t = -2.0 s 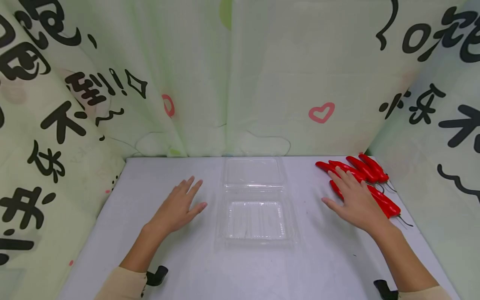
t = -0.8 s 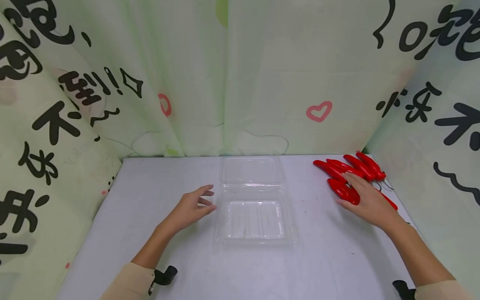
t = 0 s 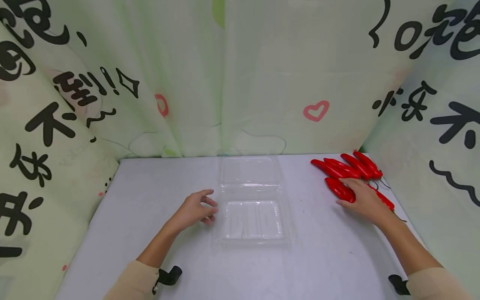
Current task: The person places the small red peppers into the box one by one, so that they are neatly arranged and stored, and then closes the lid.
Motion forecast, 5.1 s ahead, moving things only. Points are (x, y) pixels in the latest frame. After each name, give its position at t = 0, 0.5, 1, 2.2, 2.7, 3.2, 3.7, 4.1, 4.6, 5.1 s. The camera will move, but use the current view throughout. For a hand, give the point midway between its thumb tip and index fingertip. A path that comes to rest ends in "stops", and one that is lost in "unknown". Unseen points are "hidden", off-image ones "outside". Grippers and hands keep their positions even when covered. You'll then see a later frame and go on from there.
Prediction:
small red pepper: (342, 192) (342, 192) (339, 194) (339, 195) (338, 195) (337, 195) (338, 194) (337, 191) (326, 187) (306, 184)
right hand: (346, 192) (345, 193) (342, 195) (345, 198) (345, 197) (344, 198) (345, 197) (345, 194) (337, 190) (318, 188)

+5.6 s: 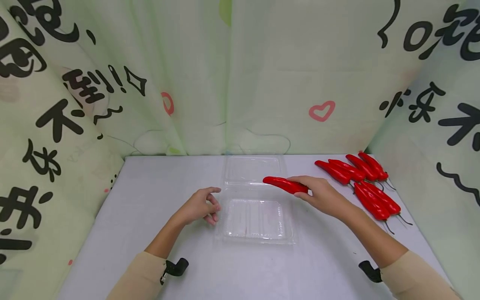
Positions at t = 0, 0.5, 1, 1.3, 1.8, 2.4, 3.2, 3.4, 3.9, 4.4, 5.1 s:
small red pepper: (287, 185) (270, 189) (257, 195) (254, 199) (253, 201) (251, 203) (252, 203) (252, 203) (253, 201) stops
right hand: (300, 189) (284, 191) (271, 196) (267, 200) stops

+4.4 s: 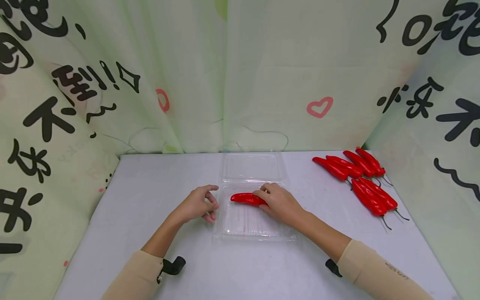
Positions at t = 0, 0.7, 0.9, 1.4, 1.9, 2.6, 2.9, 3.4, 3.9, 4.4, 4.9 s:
right hand: (265, 200) (265, 198) (266, 198) (267, 199) (282, 194) (329, 186) (348, 188) (364, 189) (372, 195) (374, 197) (373, 200)

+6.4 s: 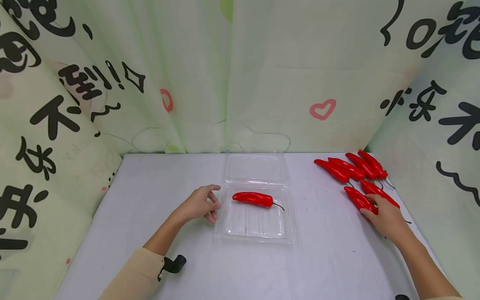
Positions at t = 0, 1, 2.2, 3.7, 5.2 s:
small red pepper: (362, 203) (342, 188) (284, 188) (253, 205) (252, 209)
right hand: (371, 206) (349, 191) (295, 190) (265, 206) (265, 210)

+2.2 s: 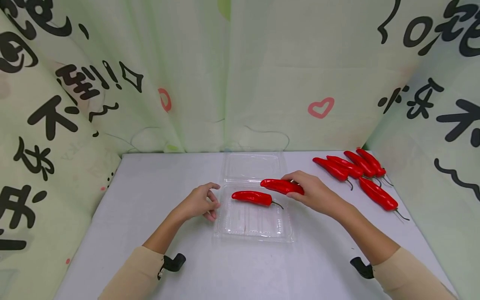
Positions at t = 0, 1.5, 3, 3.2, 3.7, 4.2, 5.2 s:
small red pepper: (283, 187) (252, 204) (252, 208) stops
right hand: (294, 188) (264, 205) (265, 209) (266, 209) (269, 209) (268, 209) (302, 190)

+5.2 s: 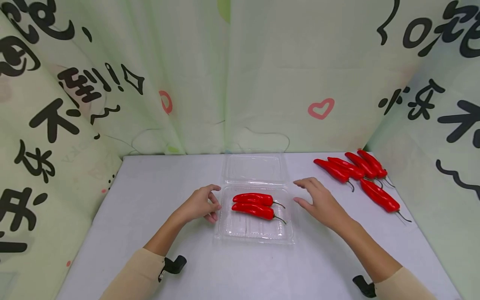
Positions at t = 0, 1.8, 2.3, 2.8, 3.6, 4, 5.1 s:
small red pepper: (380, 196) hidden hidden (372, 195) (339, 192) (311, 190) (254, 212)

